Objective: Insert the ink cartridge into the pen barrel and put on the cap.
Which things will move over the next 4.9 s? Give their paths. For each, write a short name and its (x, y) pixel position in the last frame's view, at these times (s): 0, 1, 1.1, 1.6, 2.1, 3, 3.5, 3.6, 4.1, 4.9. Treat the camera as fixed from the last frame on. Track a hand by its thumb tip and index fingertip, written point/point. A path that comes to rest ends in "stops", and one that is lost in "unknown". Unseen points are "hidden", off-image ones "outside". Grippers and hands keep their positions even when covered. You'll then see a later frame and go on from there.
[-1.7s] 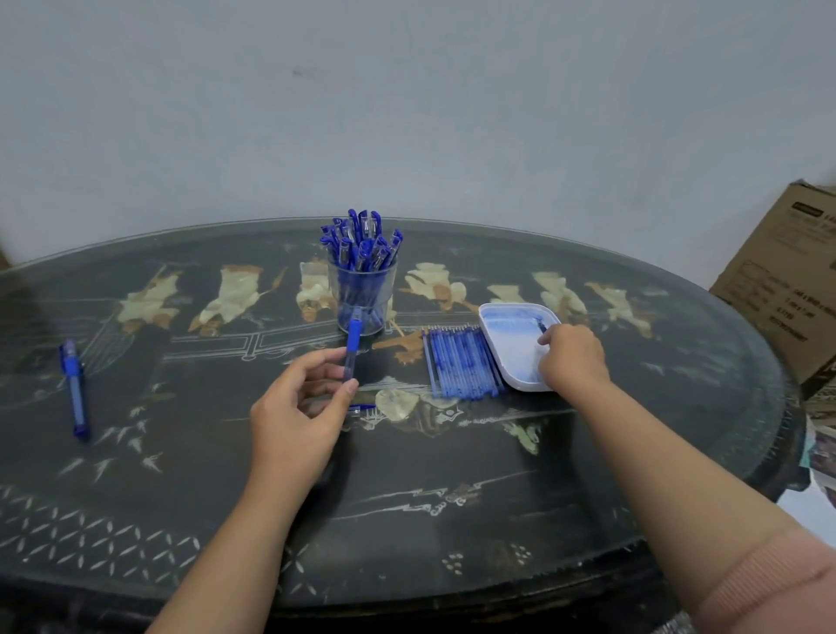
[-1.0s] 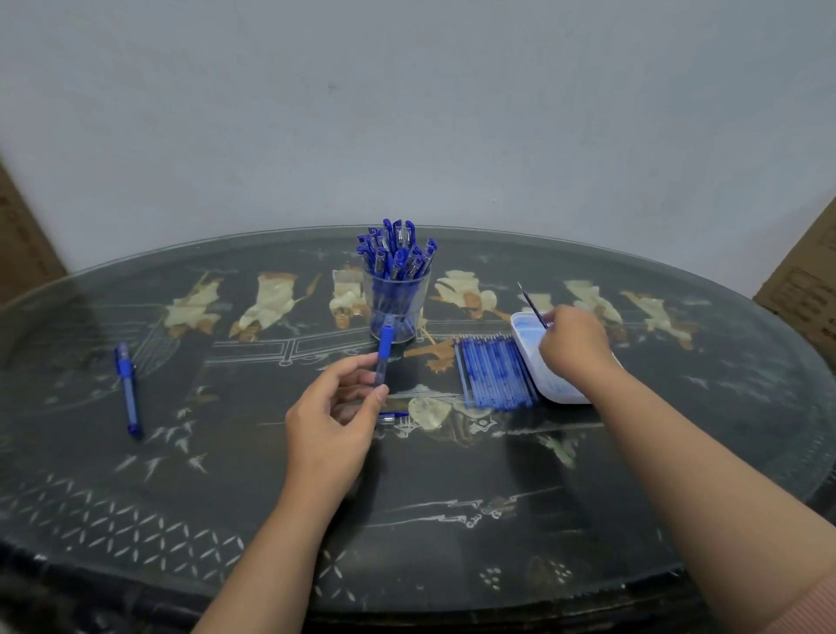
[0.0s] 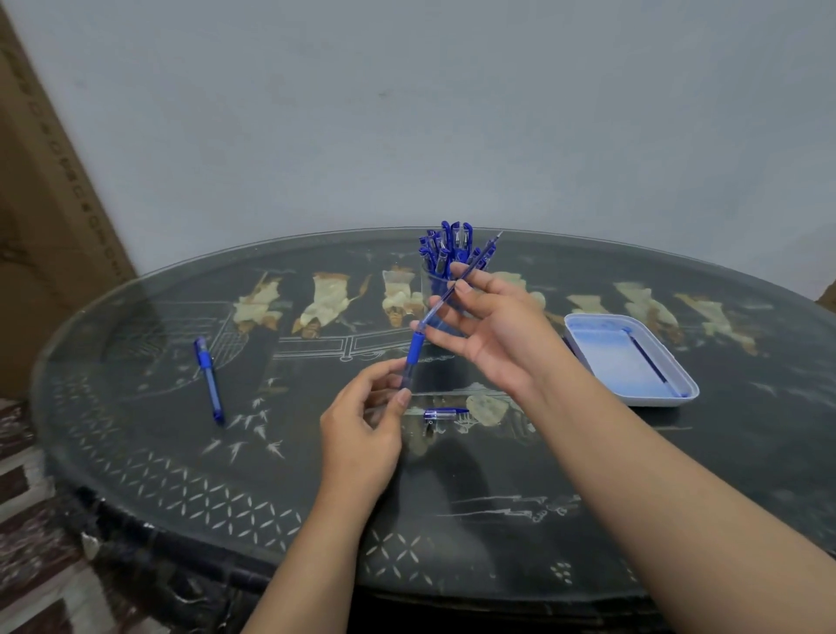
blue pen barrel: (409, 369) (404, 368) (400, 368) (382, 360) (396, 368) (399, 366) (399, 365) (399, 365) (401, 367) (390, 363)
blue ink cartridge: (460, 280) (422, 303) (417, 302) hidden hidden hidden hidden hidden hidden hidden
metal pen tip cone: (428, 429) (428, 429) (428, 429) (426, 424) (423, 301) (412, 328) (412, 326) (412, 327) (408, 326) (402, 325)
left hand: (405, 398)/(410, 366) (399, 399)/(406, 367) (397, 397)/(402, 365) (383, 391)/(383, 360) (389, 396)/(399, 367) (391, 397)/(401, 367) (390, 397)/(400, 366) (388, 397)/(401, 369) (392, 399)/(402, 373) (381, 396)/(390, 370)
right hand: (448, 294)/(441, 275) (421, 327)/(408, 315) (414, 331)/(401, 322) (422, 425)/(420, 418) (432, 299)/(424, 298) (397, 326)/(421, 328) (410, 323)/(400, 312) (408, 329)/(407, 329) (404, 325)/(421, 338) (418, 395)/(419, 367)

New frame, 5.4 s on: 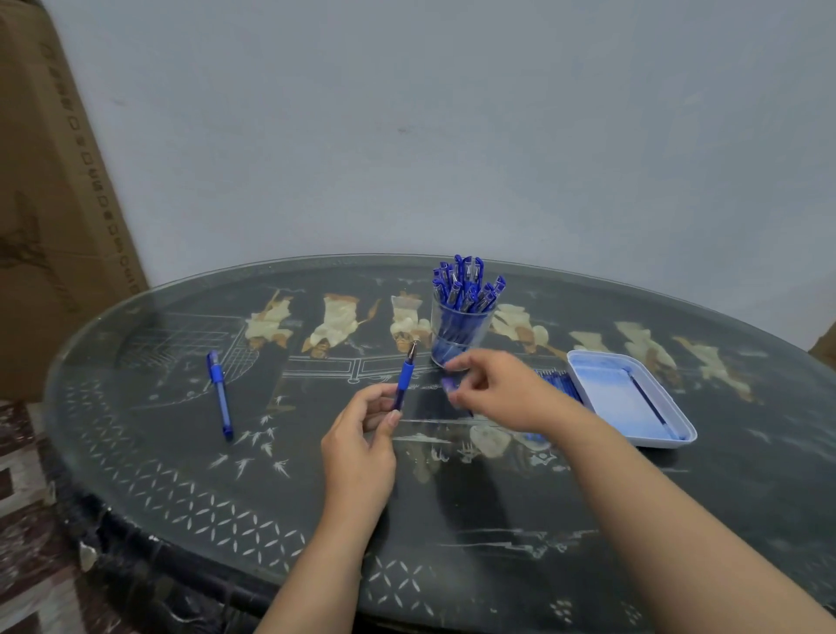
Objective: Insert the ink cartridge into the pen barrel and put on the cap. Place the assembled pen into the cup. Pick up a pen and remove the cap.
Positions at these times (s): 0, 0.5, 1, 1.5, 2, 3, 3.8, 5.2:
blue pen barrel: (402, 388) (403, 389) (394, 380) (511, 226) (475, 263) hidden hidden hidden
clear and blue pen cap: (452, 388) (416, 343) (399, 343) (543, 190) (488, 228) hidden hidden hidden
blue pen barrel: (221, 395) (221, 395) (221, 395) (221, 395) (213, 380) (202, 390) (221, 389) (460, 448)
clear and blue pen cap: (214, 365) (214, 365) (214, 365) (214, 365) (218, 358) (200, 360) (200, 362) (438, 447)
left hand: (394, 422)/(403, 395) (394, 421)/(402, 396) (390, 419)/(394, 393) (269, 403)/(270, 388) (239, 404)/(244, 388) (207, 403)/(215, 385) (182, 451)/(180, 434) (435, 457)/(436, 448)
right hand: (449, 395)/(443, 378) (412, 350)/(410, 334) (398, 350)/(394, 340) (542, 202)/(548, 183) (491, 233)/(495, 216) (461, 250)/(456, 238) (208, 406)/(220, 397) (479, 449)/(460, 429)

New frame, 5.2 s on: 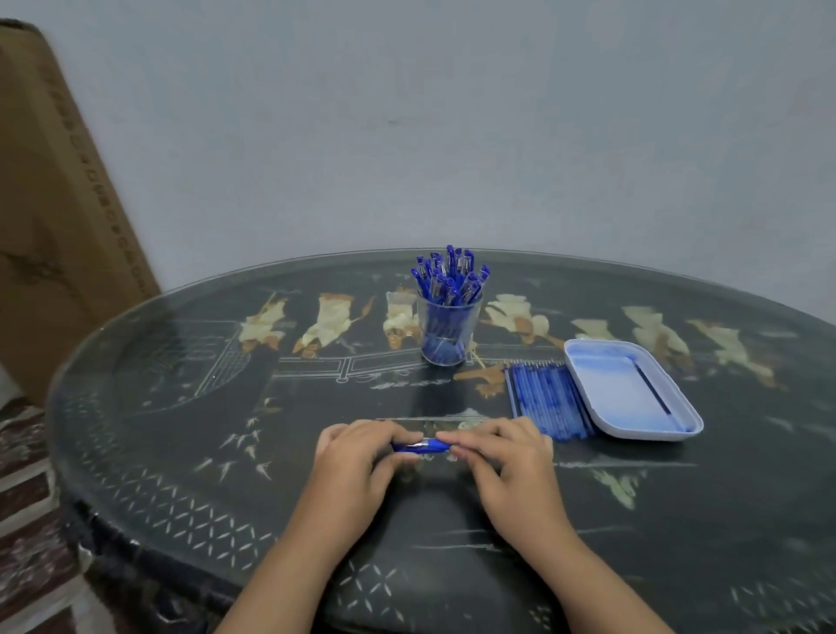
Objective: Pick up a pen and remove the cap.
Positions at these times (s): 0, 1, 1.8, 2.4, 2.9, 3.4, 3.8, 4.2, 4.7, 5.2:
blue pen barrel: (444, 446) (453, 446) (473, 432) (463, 436) (462, 435) (462, 433) stops
clear and blue pen cap: (409, 447) (419, 445) (392, 423) (397, 439) stops
metal pen tip cone: hidden hidden (429, 425) (416, 435) (417, 433) (416, 431) (403, 429) (360, 436) (368, 438) hidden
left hand: (415, 456)/(416, 447) (407, 441)/(411, 460) (382, 423)/(392, 434) (416, 444)/(411, 430) (416, 434)/(416, 435) (427, 444)/(417, 417) (400, 428)/(404, 432) (366, 442)/(370, 429) (376, 445)/(373, 442) (380, 443)/(372, 414)
right hand: (457, 447)/(438, 427) (459, 446)/(443, 424) (469, 436)/(456, 420) (454, 440)/(443, 422) (455, 438)/(443, 421) (456, 437)/(443, 421) (456, 437)/(443, 421) (459, 435)/(446, 421) (458, 435)/(447, 421) (453, 430)/(450, 415)

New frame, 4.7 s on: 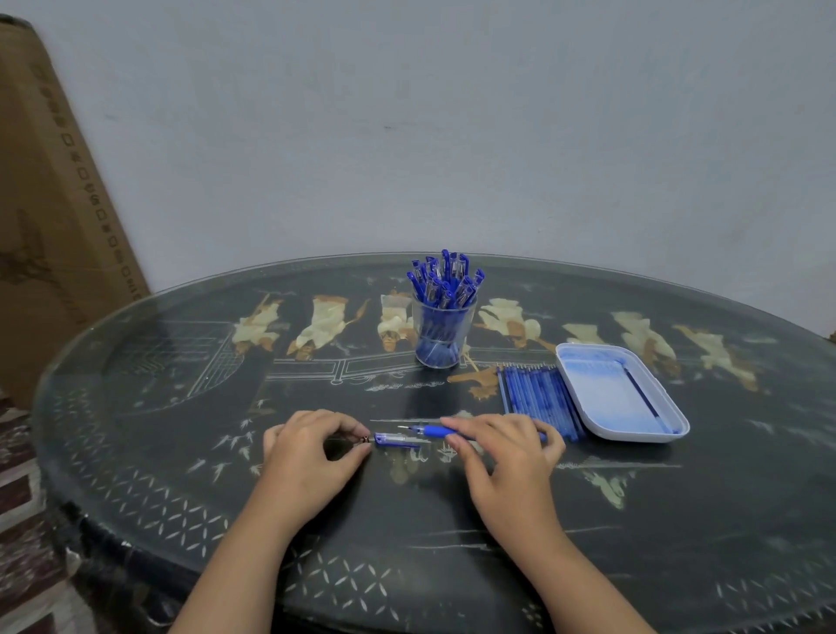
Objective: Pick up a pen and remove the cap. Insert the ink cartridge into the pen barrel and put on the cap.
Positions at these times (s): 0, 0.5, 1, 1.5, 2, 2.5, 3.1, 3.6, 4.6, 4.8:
blue pen barrel: (457, 435) (457, 429) (429, 438) (435, 440) (414, 423) (347, 377) (358, 386) (360, 387) (373, 390) (381, 398)
empty clear ink cartridge: hidden hidden (451, 374) (499, 387) (571, 332) (498, 410) (503, 408) (507, 410) hidden hidden
blue ink cartridge: (641, 392) (641, 392) (641, 392) (641, 392) (641, 392) (641, 392) (641, 392) (641, 392) (620, 372) (613, 380)
left hand: (371, 446)/(368, 443) (376, 443)/(368, 415) (443, 473)/(428, 448) (435, 474)/(428, 456) (413, 460)/(409, 442) (359, 393)/(349, 384) (367, 403)/(360, 392) (370, 404)/(362, 393) (384, 415)/(375, 402) (392, 423)/(382, 411)
right hand: (453, 436)/(442, 422) (448, 431)/(445, 416) (439, 416)/(446, 399) (524, 375)/(508, 368) (591, 320)/(628, 298) (497, 375)/(488, 371) (487, 383)/(487, 377) (493, 380)/(485, 375) (644, 399)/(636, 390) (638, 399)/(628, 391)

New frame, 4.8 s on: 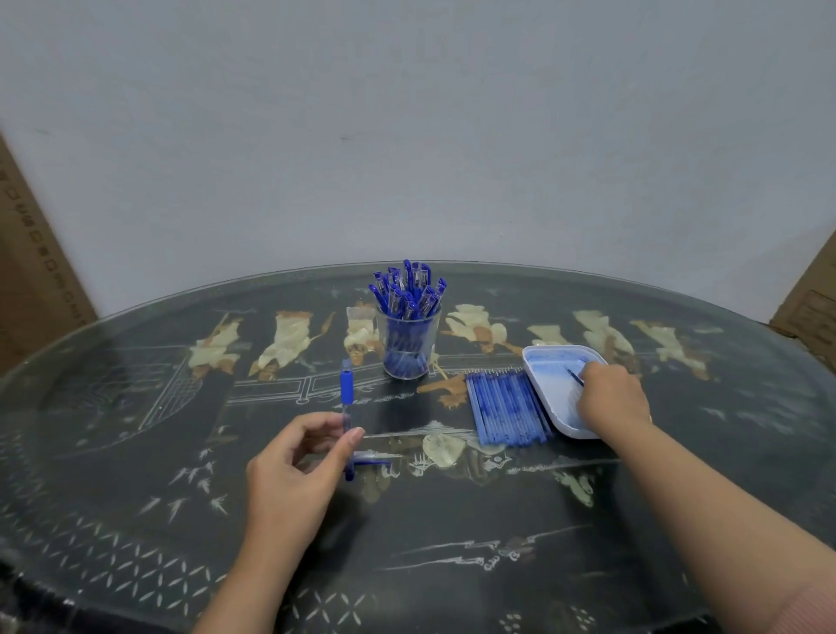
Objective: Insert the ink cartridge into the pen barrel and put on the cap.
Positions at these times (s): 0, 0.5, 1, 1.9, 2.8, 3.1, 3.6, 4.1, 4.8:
blue pen barrel: (347, 417) (358, 425) (368, 424) (347, 421) (314, 409) (317, 408) (333, 415) stops
blue ink cartridge: (577, 379) (450, 319) (417, 319) (351, 352) hidden hidden hidden hidden hidden
left hand: (360, 443)/(349, 431) (363, 450)/(359, 431) (367, 453)/(366, 436) (350, 443)/(347, 426) (315, 430)/(313, 412) (317, 431)/(316, 413) (332, 437)/(333, 419) stops
right hand: (601, 396)/(592, 389) (445, 340)/(435, 307) (410, 337)/(405, 304) (357, 371)/(344, 364) (332, 466)/(324, 445) (334, 457)/(329, 447) (344, 350)/(337, 352) (320, 366)/(341, 357) (324, 360)/(333, 355)

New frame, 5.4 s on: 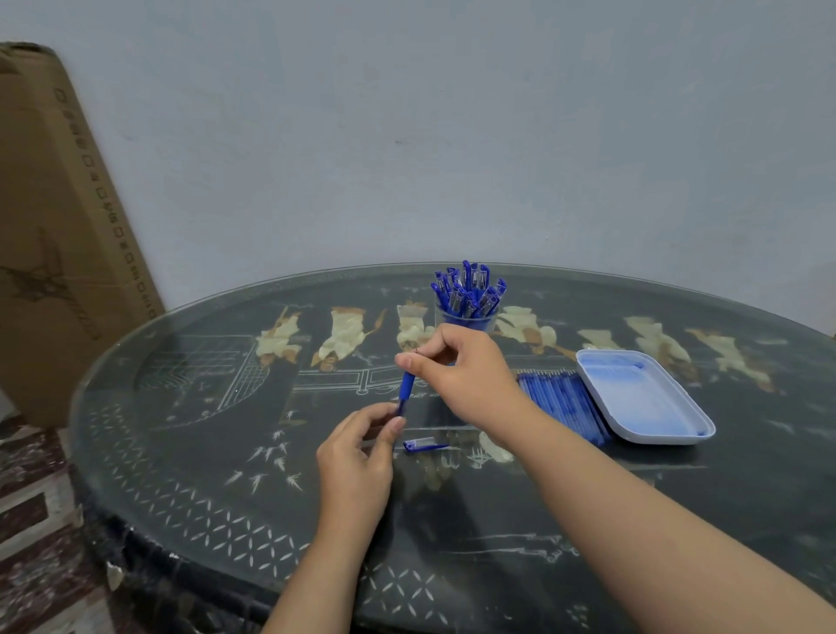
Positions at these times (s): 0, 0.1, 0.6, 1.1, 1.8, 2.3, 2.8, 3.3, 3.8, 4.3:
blue pen barrel: (401, 405) (401, 405) (389, 400) (408, 413) (405, 407) (407, 406) (403, 407) (410, 407) (531, 227) (486, 279)
clear and blue pen cap: (426, 446) (426, 446) (422, 439) (436, 342) (411, 363) (414, 363) (407, 366) (420, 365) (564, 188) (499, 251)
left hand: (395, 428)/(403, 412) (394, 426)/(401, 411) (388, 422)/(390, 407) (409, 433)/(411, 420) (409, 433)/(407, 415) (411, 433)/(408, 411) (406, 432)/(403, 410) (410, 433)/(407, 407) (380, 414)/(380, 394) (383, 420)/(382, 393)
right hand: (397, 359)/(416, 370) (395, 358)/(412, 370) (430, 440)/(410, 420) (434, 346)/(424, 319) (415, 370)/(403, 347) (417, 370)/(408, 351) (413, 372)/(401, 353) (423, 375)/(413, 350) (559, 201)/(569, 167) (498, 251)/(494, 240)

